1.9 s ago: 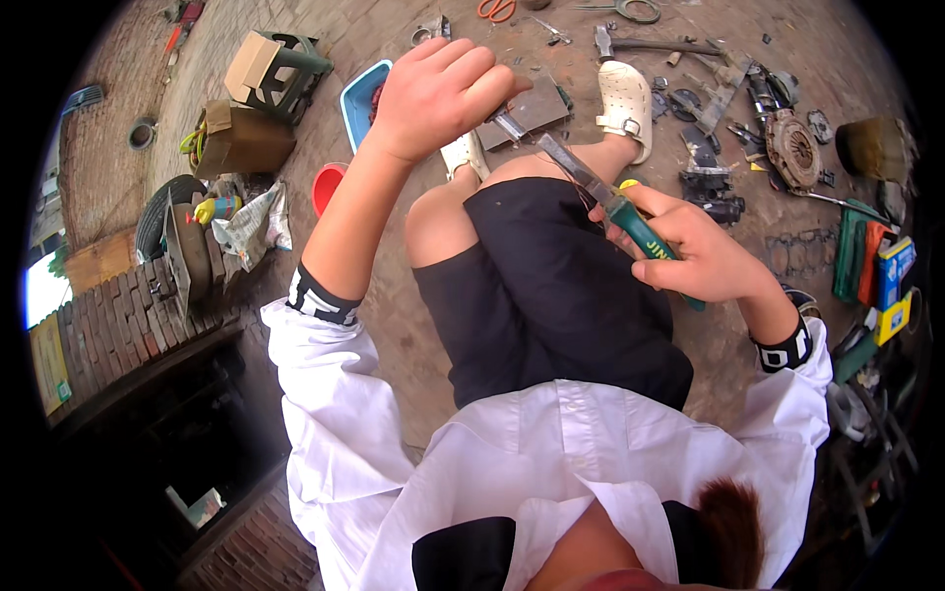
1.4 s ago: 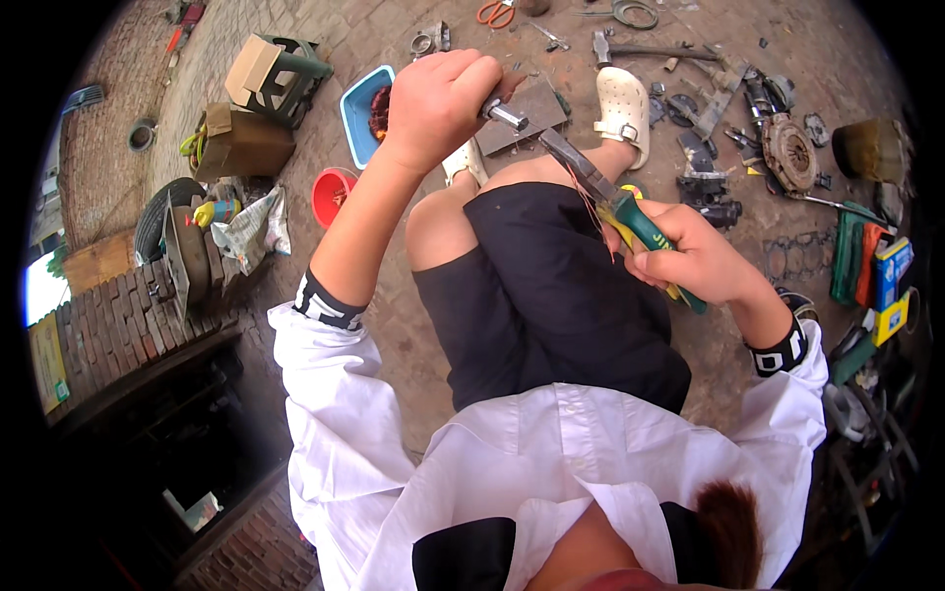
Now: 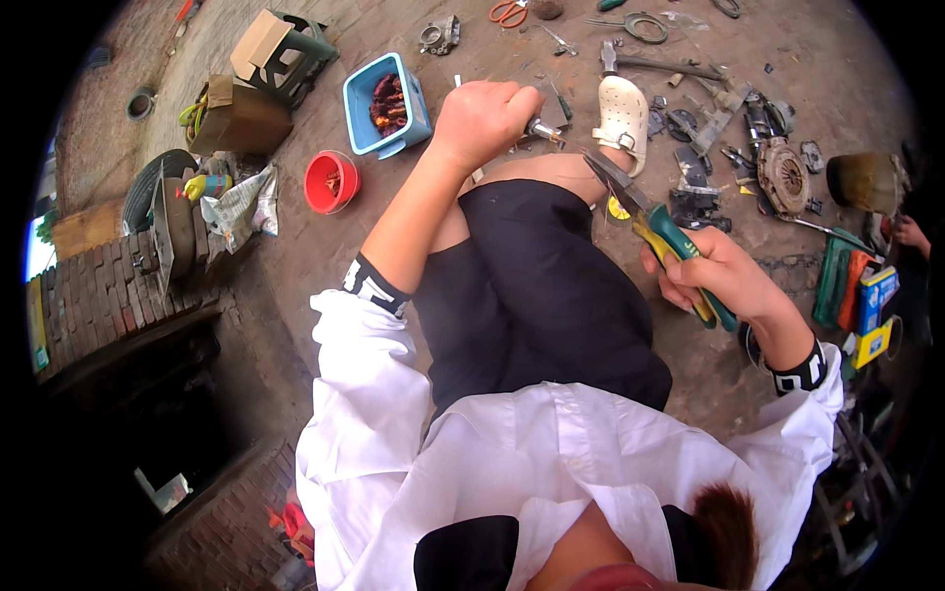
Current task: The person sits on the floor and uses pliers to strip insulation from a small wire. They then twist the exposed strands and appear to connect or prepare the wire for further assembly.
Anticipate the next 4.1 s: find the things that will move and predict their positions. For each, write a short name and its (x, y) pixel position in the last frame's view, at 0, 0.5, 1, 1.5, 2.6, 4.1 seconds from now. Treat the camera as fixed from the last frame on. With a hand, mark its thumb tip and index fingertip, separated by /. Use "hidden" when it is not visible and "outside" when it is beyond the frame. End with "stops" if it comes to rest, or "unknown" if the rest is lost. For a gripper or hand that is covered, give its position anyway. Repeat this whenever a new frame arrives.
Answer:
green and yellow pliers: (653, 226) (662, 124) (691, 99) (803, 172) (654, 246) (613, 280)
small motor armature: (533, 127) (507, 89) (495, 73) (523, 99) (501, 236) (659, 278)
left hand: (523, 105)/(521, 104) (505, 94)/(489, 86) (492, 80)/(477, 71) (531, 110)/(516, 94) (478, 160)/(500, 181) (536, 286)/(515, 273)
right hand: (668, 268)/(661, 281) (619, 141)/(611, 116) (676, 107)/(673, 121) (798, 148)/(783, 148) (645, 270)/(648, 263) (618, 285)/(649, 246)

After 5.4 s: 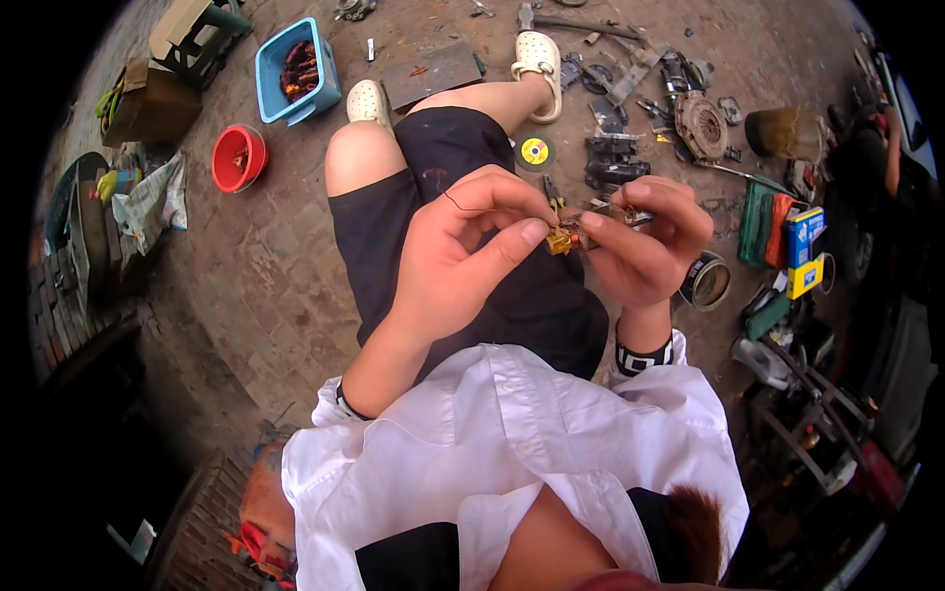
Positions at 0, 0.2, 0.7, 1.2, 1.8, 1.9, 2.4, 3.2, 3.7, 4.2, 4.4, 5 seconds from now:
small motor armature: (588, 230) (587, 229) (566, 201) (581, 190) (577, 212) (573, 213) (575, 186) (617, 189) (607, 185) (622, 204) (624, 209) (621, 181)
thin copper wire: (450, 199) (458, 204) (538, 268) (432, 133) (516, 159) (512, 168) (567, 204) (628, 250) (623, 243) (659, 276) (668, 285) (574, 146)
left hand: (536, 232)/(544, 215) (539, 228)/(546, 215) (535, 233)/(537, 211) (441, 159)/(494, 167) (509, 198)/(526, 229) (511, 204)/(525, 232) (603, 272)/(592, 266) (636, 326)/(651, 300) (638, 322)/(649, 294) (637, 301)/(607, 307) (639, 308)/(607, 311) (529, 153)/(493, 226)
right hand: (574, 218)/(581, 220) (569, 220)/(579, 218) (567, 207)/(566, 181) (546, 209)/(569, 162) (548, 237)/(565, 198) (540, 239)/(560, 196) (541, 205)/(570, 163) (589, 205)/(593, 164) (598, 201)/(582, 165) (659, 158)/(606, 196) (672, 153)/(617, 194) (636, 149)/(621, 177)

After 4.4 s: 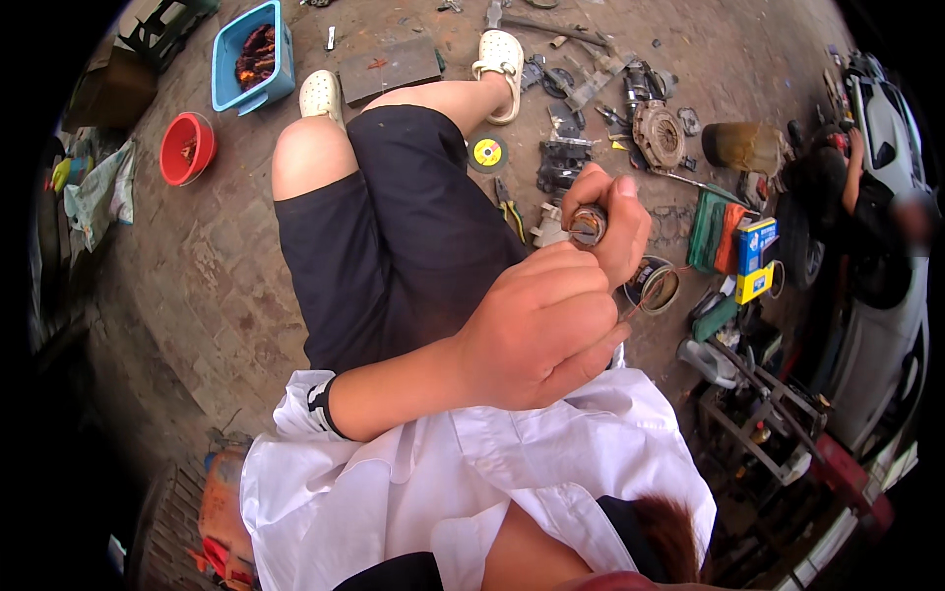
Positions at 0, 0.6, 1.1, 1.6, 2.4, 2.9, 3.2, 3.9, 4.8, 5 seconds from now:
green and yellow pliers: (508, 210) (508, 210) (508, 210) (508, 210) (508, 210) (504, 217) (511, 212) (632, 206) (636, 297) (639, 308)
small motor armature: (588, 225) (585, 194) (632, 202) (658, 163) (570, 57) (519, 13) (564, 40) (571, 125) (541, 57) (527, 47)
thin copper wire: (635, 307) (554, 166) (624, 295) hidden hidden hidden hidden (624, 199) hidden hidden
left hand: (604, 330)/(572, 333) (505, 169)/(459, 247) (601, 325)/(564, 333) (673, 382)/(691, 372) (533, 9)/outside (545, 27)/(540, 10) (568, 52)/(570, 38) (568, 134)/(583, 119) (532, 61)/(536, 48) (524, 56)/(525, 44)
right hand: (643, 171)/(581, 208) (605, 163)/(584, 190) (665, 155)/(613, 196) (678, 128)/(638, 170) (571, 146)/(570, 151) (495, 234)/(508, 225) (499, 222)/(508, 228) (617, 243)/(623, 254) (644, 329)/(623, 315) (650, 340)/(642, 338)

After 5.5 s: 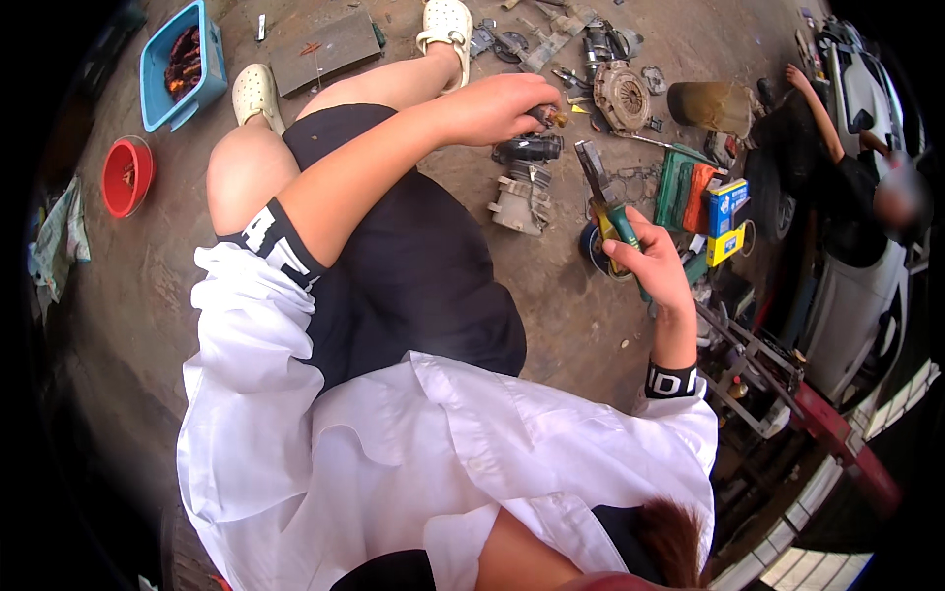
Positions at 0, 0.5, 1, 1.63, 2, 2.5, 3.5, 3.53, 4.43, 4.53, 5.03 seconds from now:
green and yellow pliers: (610, 211) (590, 208) (567, 220) (548, 234) (588, 288) (654, 392) (654, 245) (649, 233) (539, 201) (539, 201) (542, 230)
small motor armature: (543, 114) (547, 116) (533, 127) (509, 136) (479, 83) (362, 3) (396, 19) (417, 32) (487, 102) (487, 101) (487, 122)
thin copper wire: hidden hidden hidden hidden (540, 167) (624, 295) hidden hidden hidden hidden hidden
left hand: (535, 125)/(552, 109) (537, 130)/(552, 110) (510, 131)/(504, 119) (493, 136)/(487, 137) (467, 90)/(465, 85) (365, 15)/(363, 15) (393, 9)/(385, 8) (420, 20)/(412, 17) (507, 84)/(482, 74) (506, 84)/(480, 73) (509, 106)/(483, 96)
right hand: (603, 249)/(611, 254) (585, 233)/(586, 239) (562, 239)/(556, 253) (549, 249)/(556, 276) (596, 313)/(597, 337) (646, 413)/(643, 421) (641, 270)/(633, 275) (633, 259)/(623, 262) (532, 237)/(533, 241) (532, 236)/(536, 241) (533, 255)/(530, 262)

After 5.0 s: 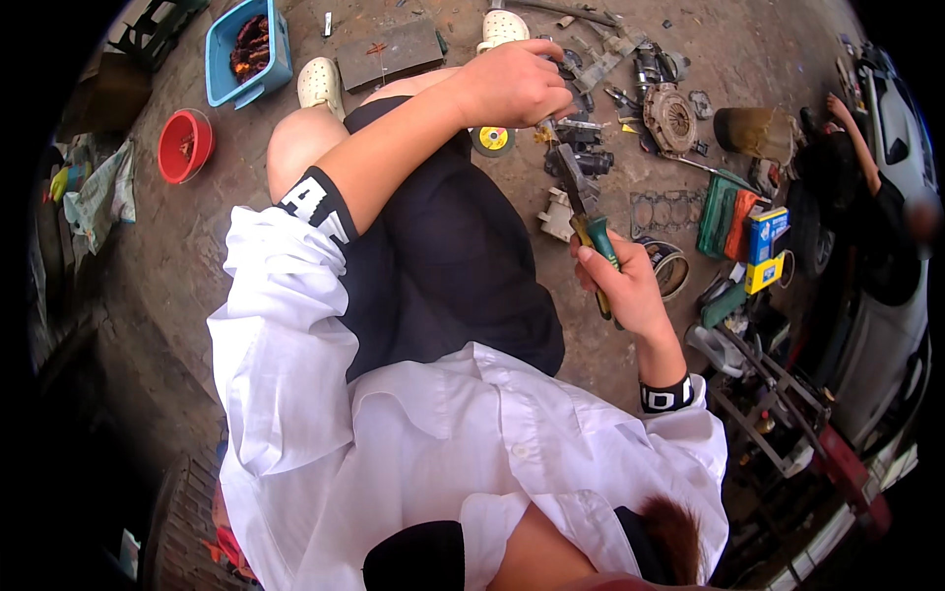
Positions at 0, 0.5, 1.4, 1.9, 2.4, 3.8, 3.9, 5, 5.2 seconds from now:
green and yellow pliers: (591, 226) (592, 237) (602, 253) (626, 284) (609, 271) (627, 311) (638, 311) (589, 273) (551, 235)
small motor armature: (545, 126) (549, 133) (564, 138) (570, 128) (565, 134) (556, 159) (562, 155) (502, 56) (502, 46)
left hand: (565, 113)/(542, 102) (554, 121)/(548, 121) (541, 124)/(540, 122) (570, 128)/(566, 123) (549, 136)/(548, 136) (544, 142)/(542, 141) (550, 140)/(549, 140) (528, 51)/(512, 69) (501, 12)/(520, 39)
right hand: (580, 252)/(576, 260) (585, 262)/(578, 266) (600, 263)/(591, 277) (625, 308)/(618, 320) (603, 289)/(596, 300) (629, 326)/(624, 340) (636, 334)/(632, 350) (576, 267)/(572, 275) (538, 244)/(550, 256)

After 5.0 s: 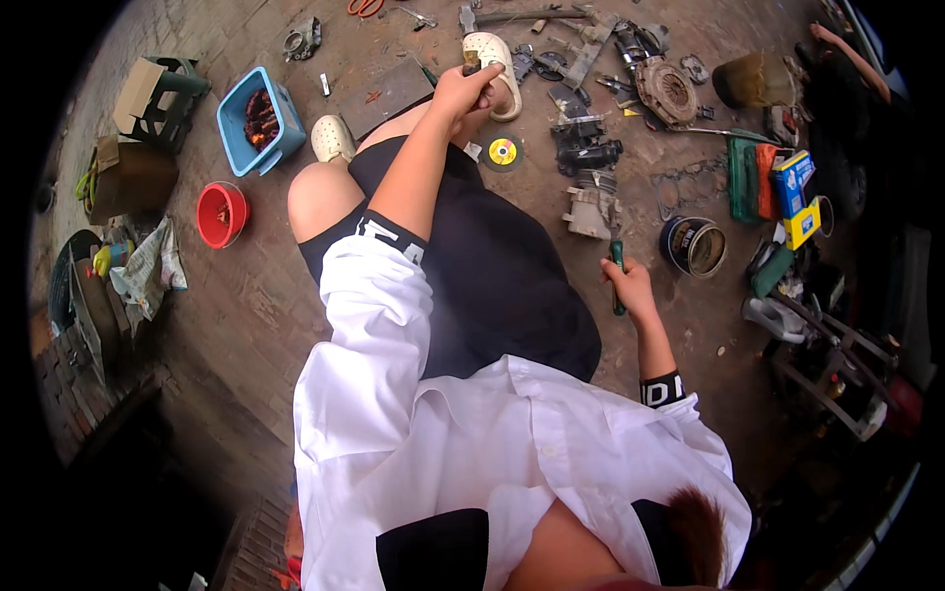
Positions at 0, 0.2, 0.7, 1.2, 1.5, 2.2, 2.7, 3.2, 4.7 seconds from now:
green and yellow pliers: (617, 263) (578, 236) (549, 216) stops
small motor armature: (477, 77) (471, 68) (447, 41) (450, 49) (457, 47) (478, 65) (485, 57) (497, 65) (434, 30)
thin copper wire: hidden hidden hidden hidden hidden hidden (522, 73) (536, 78) (493, 93)
left hand: (498, 65)/(491, 86) (459, 38)/(485, 57) (425, 28)/(473, 22) (423, 34)/(459, 42) (430, 30)/(464, 38) (455, 37)/(499, 44) (461, 36)/(512, 38) (490, 56)/(527, 50) (423, 17)/(459, 21)
right hand: (603, 260)/(603, 269) (567, 246)/(583, 257) (605, 168)/(610, 145) outside outside (627, 194)/(657, 148) (505, 101)/(514, 80) (525, 89)/(523, 73) (506, 121)/(500, 111)

